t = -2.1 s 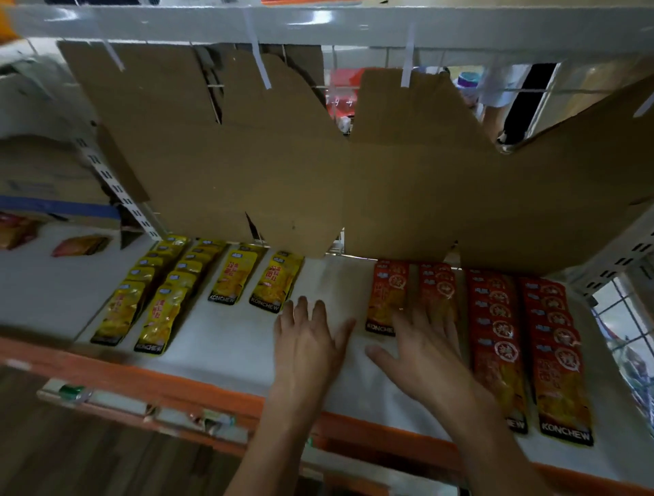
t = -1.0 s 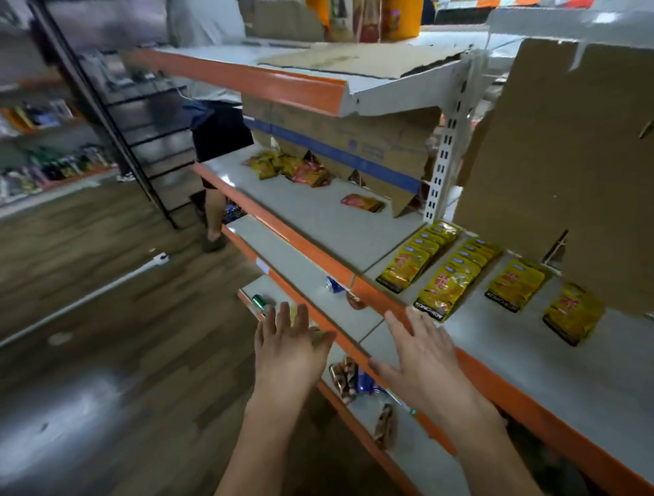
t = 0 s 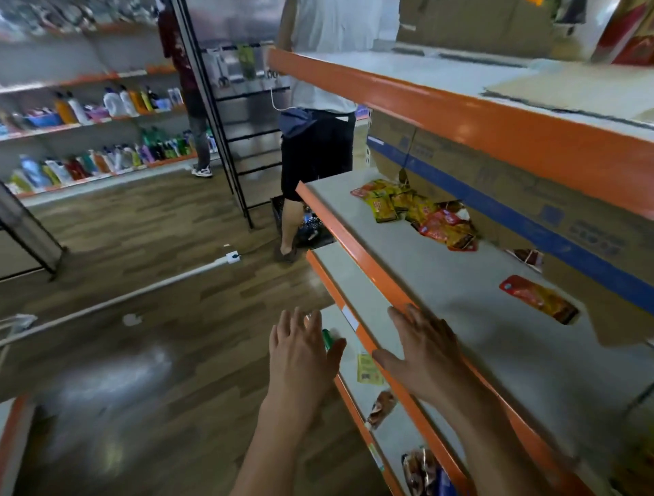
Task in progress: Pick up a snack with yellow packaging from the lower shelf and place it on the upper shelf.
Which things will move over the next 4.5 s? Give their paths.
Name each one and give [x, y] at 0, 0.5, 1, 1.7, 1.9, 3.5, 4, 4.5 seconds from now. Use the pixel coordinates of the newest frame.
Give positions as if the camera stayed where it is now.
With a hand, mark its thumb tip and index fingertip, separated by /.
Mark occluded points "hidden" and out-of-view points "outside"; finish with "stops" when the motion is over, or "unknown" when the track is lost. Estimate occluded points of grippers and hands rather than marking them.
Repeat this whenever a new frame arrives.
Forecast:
yellow snack packet: [382, 208] [382, 208] [382, 208] [391, 204] [395, 200] [379, 201] [394, 221] [405, 261]
yellow snack packet: [419, 211] [419, 211] [419, 211] [420, 203] [418, 203] [421, 205] [433, 252] [426, 306]
left hand: [342, 334]/[318, 305] [357, 265]/[341, 247] [372, 225]/[365, 213] [391, 213]/[394, 206] [390, 208]/[394, 210] [380, 193]/[380, 193] [396, 212]/[392, 215] [407, 252]/[412, 254]
right hand: [372, 344]/[390, 300] [375, 276]/[395, 253] [381, 228]/[403, 219] [408, 212]/[428, 201] [402, 212]/[422, 205] [422, 186]/[432, 196] [434, 240]/[442, 239] [428, 291]/[444, 299]

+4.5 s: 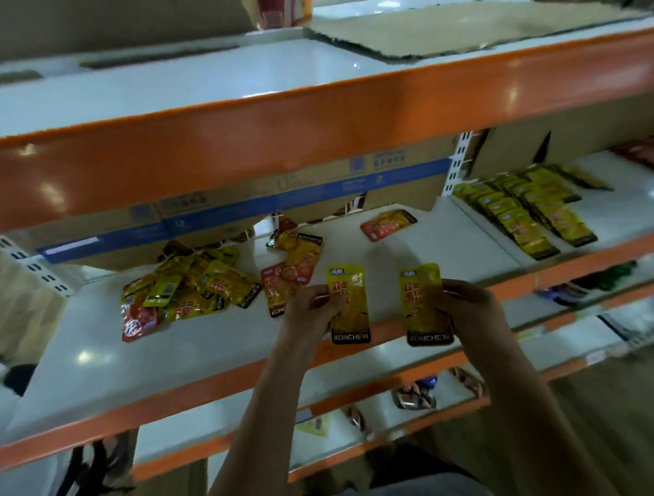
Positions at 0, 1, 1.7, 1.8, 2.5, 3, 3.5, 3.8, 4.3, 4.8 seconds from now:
yellow snack packet: [348, 304] [633, 306] outside outside [603, 192] [588, 190] [576, 189] [577, 185] [567, 189] [553, 197]
yellow snack packet: [425, 304] outside outside outside [644, 191] [606, 182] [584, 186] [586, 186] [585, 188] [582, 190]
left hand: [342, 296]/[344, 291] [638, 298]/[634, 294] outside outside [613, 179]/[605, 178] [603, 178]/[595, 177] [588, 178]/[584, 173] [588, 175]/[589, 168] [575, 176]/[579, 176] [565, 180]/[552, 185]
right hand: [423, 292]/[425, 284] outside outside outside outside [629, 172]/[624, 162] [606, 174]/[601, 171] [608, 172]/[605, 176] [607, 171]/[603, 172] [606, 168]/[600, 169]

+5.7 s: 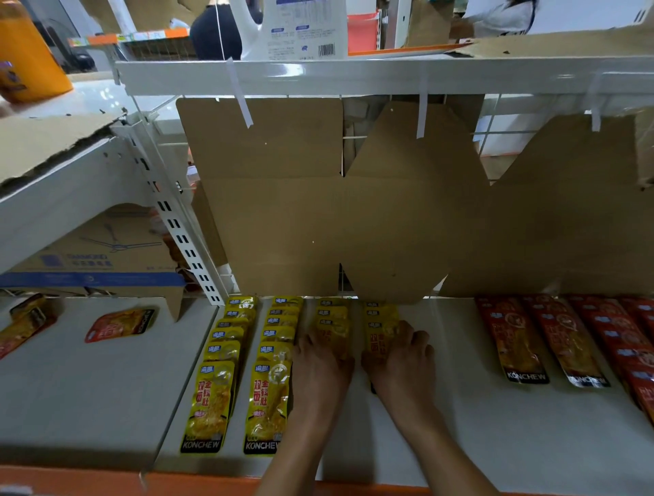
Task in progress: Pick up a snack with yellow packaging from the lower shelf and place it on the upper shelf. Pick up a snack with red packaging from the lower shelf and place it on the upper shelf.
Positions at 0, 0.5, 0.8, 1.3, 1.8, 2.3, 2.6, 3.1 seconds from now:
left hand: [348, 351]/[312, 326] [358, 355]/[316, 328] [358, 353]/[320, 332] [331, 365]/[302, 353] [184, 464]/[142, 443] outside outside outside
right hand: [365, 367]/[398, 336] [361, 365]/[397, 335] [361, 358]/[400, 332] [353, 371]/[375, 343] [226, 468]/[239, 389] outside outside outside

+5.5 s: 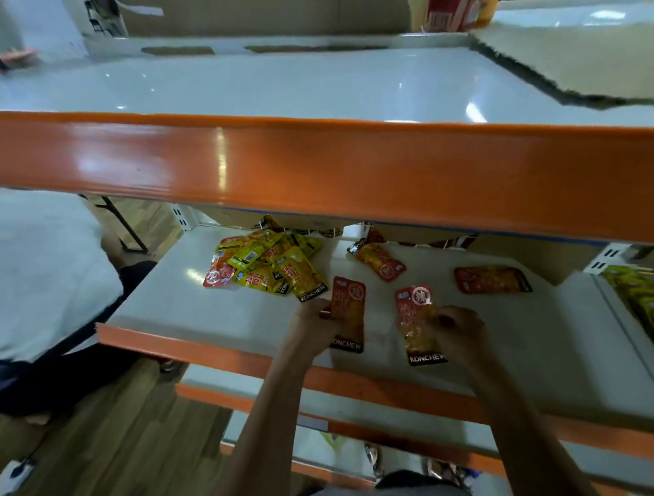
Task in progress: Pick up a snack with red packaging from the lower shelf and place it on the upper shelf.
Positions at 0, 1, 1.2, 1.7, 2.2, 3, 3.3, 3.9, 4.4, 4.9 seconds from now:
red snack packet: [347, 314] [607, 393] outside outside outside outside outside outside outside outside
red snack packet: [420, 325] outside outside outside outside outside outside outside outside outside
left hand: [346, 322]/[347, 309] [611, 406]/[612, 395] outside outside outside outside outside outside outside outside
right hand: [420, 315]/[422, 318] outside outside outside outside outside outside outside outside outside

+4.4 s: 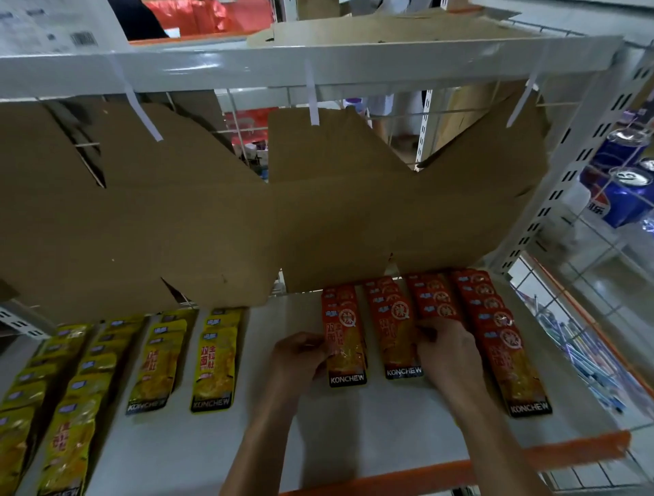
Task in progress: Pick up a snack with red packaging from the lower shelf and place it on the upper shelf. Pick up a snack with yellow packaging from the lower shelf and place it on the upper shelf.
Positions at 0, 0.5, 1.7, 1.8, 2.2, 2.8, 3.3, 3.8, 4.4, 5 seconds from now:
red snack packet: [343, 345] [344, 346] [347, 328] [346, 328] [346, 325] [347, 355] [347, 355] hidden hidden hidden
red snack packet: [398, 337] [398, 339] [392, 325] [392, 325] [391, 321] [397, 320] [397, 320] hidden hidden hidden
left hand: [334, 346]/[330, 343] [336, 345]/[329, 342] [385, 351]/[326, 326] [381, 347]/[323, 324] [371, 331]/[327, 326] [305, 377]/[265, 368] outside outside outside outside
right hand: [424, 334]/[417, 319] [421, 329]/[418, 315] [382, 348]/[408, 319] [380, 348]/[408, 317] [383, 343]/[405, 323] [336, 384]/[349, 320] outside/[234, 410] outside outside outside

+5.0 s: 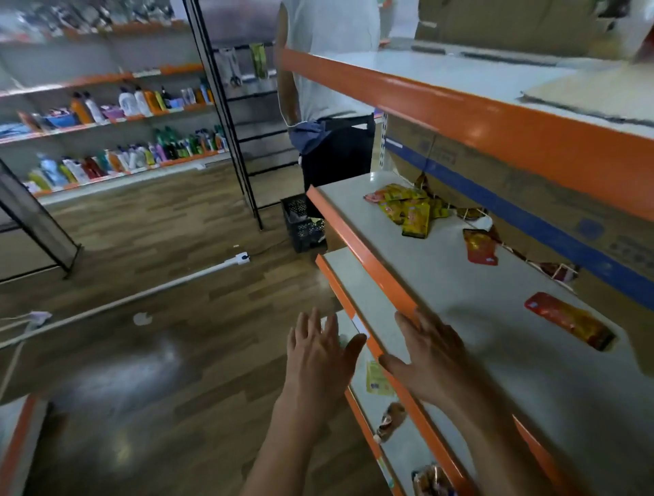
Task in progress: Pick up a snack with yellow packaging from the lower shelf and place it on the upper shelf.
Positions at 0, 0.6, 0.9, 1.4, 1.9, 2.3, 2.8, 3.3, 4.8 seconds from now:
yellow snack packet: [393, 211] [393, 211] [393, 211] [394, 209] [391, 211] [390, 214] [383, 201] [393, 217] outside
yellow snack packet: [416, 218] [416, 218] [416, 218] [412, 216] [404, 223] [409, 230] [408, 240] [423, 244] outside
left hand: [360, 332]/[335, 310] [378, 253]/[361, 244] [384, 227]/[374, 223] [391, 213]/[392, 209] [385, 212]/[388, 205] [387, 214]/[378, 199] [380, 203]/[382, 191] [389, 210]/[394, 210] outside
right hand: [378, 348]/[398, 303] [389, 261]/[410, 242] [392, 236]/[417, 227] [393, 230]/[421, 216] [394, 231]/[406, 231] [394, 234]/[420, 230] [397, 235]/[418, 238] [422, 234]/[421, 244] outside

